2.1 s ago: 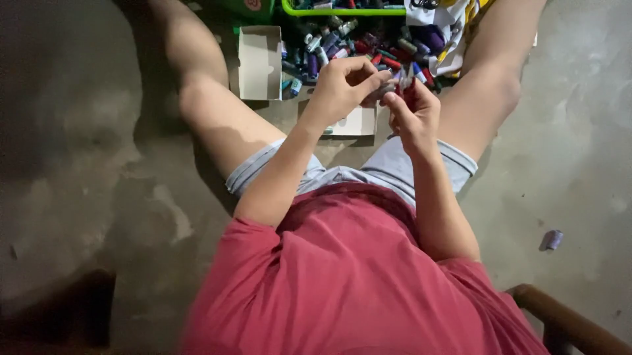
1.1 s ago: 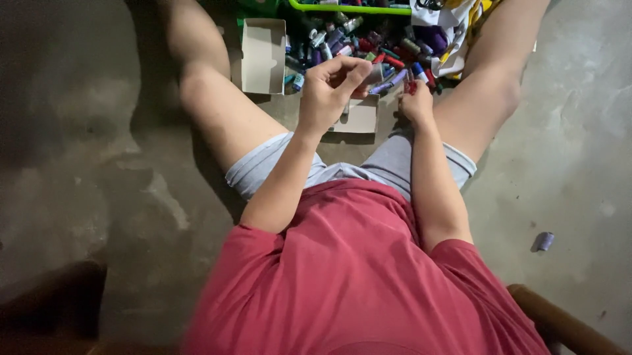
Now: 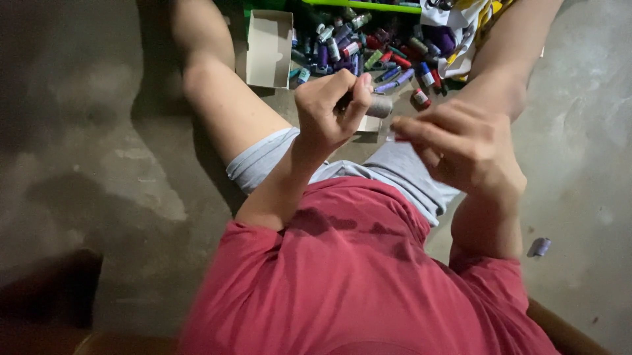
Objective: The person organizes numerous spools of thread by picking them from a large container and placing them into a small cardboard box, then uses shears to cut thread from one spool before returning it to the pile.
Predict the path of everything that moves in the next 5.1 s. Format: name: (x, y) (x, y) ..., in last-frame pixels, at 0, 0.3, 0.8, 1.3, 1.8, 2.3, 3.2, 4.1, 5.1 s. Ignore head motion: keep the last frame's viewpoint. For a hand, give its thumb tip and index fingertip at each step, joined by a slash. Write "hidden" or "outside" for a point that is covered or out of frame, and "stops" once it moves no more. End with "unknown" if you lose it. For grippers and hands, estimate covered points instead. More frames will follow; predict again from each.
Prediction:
red thread snips: (401, 137) (409, 104) (404, 110) (439, 101) (431, 98) (421, 103) hidden (411, 99) (404, 110)
grey thread spool: (375, 106) (380, 107) (381, 108) (400, 95) (392, 96) (382, 100) (366, 85) (377, 102) (371, 96)
left hand: (368, 81)/(356, 103) (372, 81)/(360, 104) (372, 78)/(359, 103) (390, 90)/(401, 86) (329, 100)/(314, 108) (339, 67)/(330, 22) (361, 96)/(363, 79) (371, 101)/(376, 87) (354, 96)/(358, 80)
right hand: (412, 128)/(395, 127) (427, 101)/(416, 101) (421, 105)/(408, 100) (401, 100)/(413, 93) (402, 101)/(400, 86) (390, 107)/(392, 94) (395, 114)/(384, 104) (391, 108)/(392, 107) (383, 109)/(393, 97)

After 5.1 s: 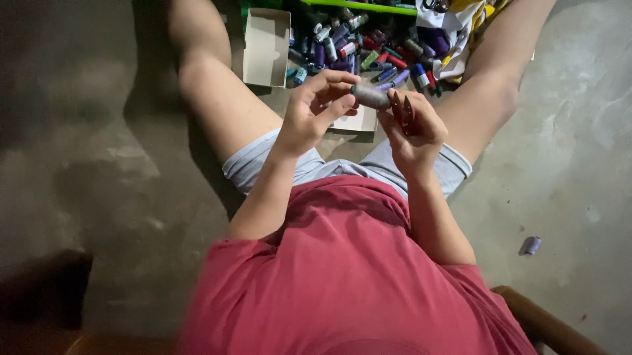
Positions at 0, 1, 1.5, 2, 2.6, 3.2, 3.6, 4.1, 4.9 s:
red thread snips: (402, 110) hidden hidden hidden (410, 83) (411, 100) stops
grey thread spool: (370, 96) (360, 89) (363, 87) (357, 79) (353, 77) (356, 98) stops
left hand: (354, 95)/(358, 79) (353, 91)/(348, 79) (357, 90)/(353, 79) (342, 84)/(342, 75) (345, 77)/(341, 77) (344, 85)/(343, 71) (324, 85)/(324, 84) (316, 86)/(319, 88) (318, 96)/(314, 91)
right hand: (382, 109)/(392, 97) (391, 109)/(377, 90) (394, 115)/(374, 101) (379, 124)/(365, 109) (394, 86)/(408, 68) (355, 102)/(358, 99) (352, 104)/(359, 103) (359, 114)/(362, 106) (358, 111)/(359, 105)

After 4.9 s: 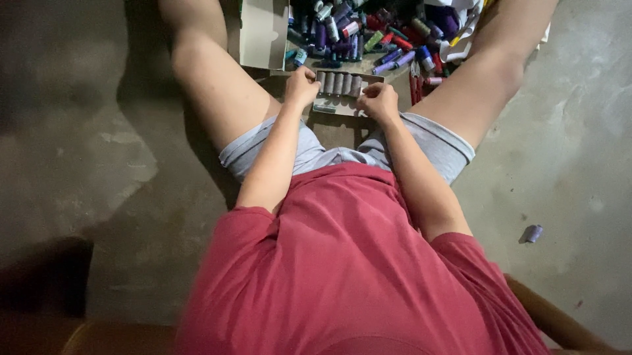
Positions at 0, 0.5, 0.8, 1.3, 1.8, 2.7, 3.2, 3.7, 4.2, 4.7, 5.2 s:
left hand: (319, 83)/(315, 78) (346, 92)/(339, 61) (367, 100)/(375, 71) (375, 49)/(380, 16) (329, 15)/outside (345, 49)/(343, 50) (324, 63)/(325, 65) (327, 65)/(326, 68) (325, 63)/(325, 69) (327, 55)/(326, 58) outside
right hand: (361, 100)/(362, 93) (352, 85)/(354, 77) (333, 105)/(348, 131) (366, 42)/(368, 59) (390, 46)/(393, 62) (367, 91)/(382, 86) (363, 86)/(371, 88) (365, 89)/(369, 86) (379, 89)/(378, 77) (383, 82)/(383, 79) (383, 65)/(382, 68)

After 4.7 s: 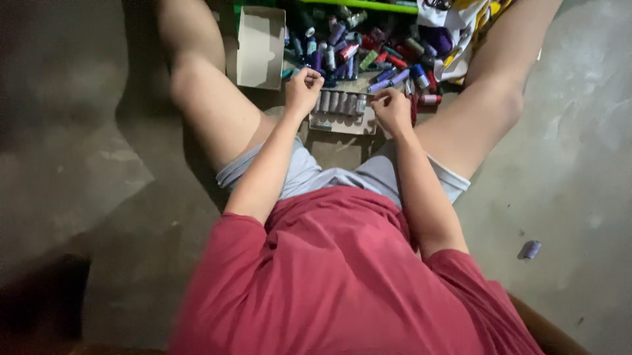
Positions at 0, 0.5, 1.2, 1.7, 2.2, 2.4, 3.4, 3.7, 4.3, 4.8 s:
slim grey thread spool with label: hidden hidden (378, 80) (373, 104) stops
left hand: (321, 78)/(320, 81) (344, 4)/(330, 20) (375, 92)/(369, 83) (323, 110)/(320, 105) (317, 104)/(314, 105) (316, 107)/(314, 107) (334, 116)/(338, 108) (343, 117)/(348, 110) (361, 122)/(371, 112) (361, 107)/(363, 104)
right hand: (376, 103)/(376, 101) (376, 88)/(375, 90) (381, 86)/(378, 86) (368, 104)/(382, 102) (368, 118)/(376, 105) (371, 121)/(378, 104) (382, 105)/(381, 95) (382, 104)/(382, 95) (393, 98)/(390, 96) (388, 101)/(388, 100)

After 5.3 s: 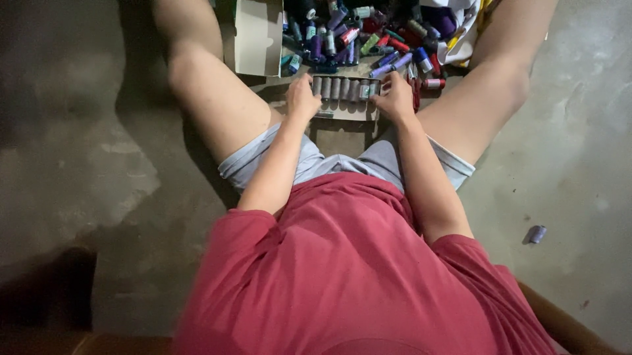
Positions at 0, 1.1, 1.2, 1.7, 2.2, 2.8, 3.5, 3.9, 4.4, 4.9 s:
green and white cardboard box lid: (258, 36) (258, 36) (258, 36) (258, 36) (258, 36) (294, 14) (358, 60) (304, 13) (260, 8) (253, 17)
left hand: (319, 96)/(312, 82) (317, 94)/(317, 70) (320, 99)/(321, 67) (324, 101)/(328, 74) (339, 81)/(339, 63) (292, 47)/(291, 46) (334, 71)/(333, 69) (303, 40)/(297, 41) (255, 44)/(265, 30) (341, 31)/(349, 15)
right hand: (375, 97)/(384, 83) (375, 98)/(385, 72) (371, 101)/(383, 72) (365, 107)/(377, 73) (371, 99)/(386, 73) (378, 74)/(392, 61) (375, 70)/(372, 61) (384, 63)/(383, 56) (380, 67)/(381, 63) (391, 65)/(392, 66)

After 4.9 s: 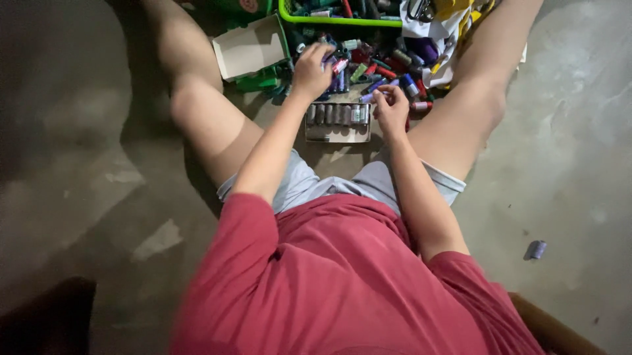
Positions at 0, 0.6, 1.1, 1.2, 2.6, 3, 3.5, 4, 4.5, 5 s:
grey thread spool with pale blue label: (352, 44) (341, 45) (328, 113) (329, 114) (360, 111) (361, 111) (362, 109) (360, 112) (363, 111) hidden
left hand: (328, 62)/(334, 48) (336, 49)/(336, 40) (326, 122)/(328, 104) (323, 119)/(321, 96) (343, 126)/(341, 130) (340, 116)/(347, 113) (304, 101)/(307, 101) (312, 116)/(303, 111) stops
right hand: (376, 90)/(377, 92) (378, 93)/(379, 92) (330, 123)/(328, 105) (331, 121)/(331, 109) (364, 121)/(370, 128) (360, 126)/(368, 133) (363, 107)/(360, 113) (373, 102)/(372, 105) (350, 110)/(357, 105) (345, 111)/(348, 101)

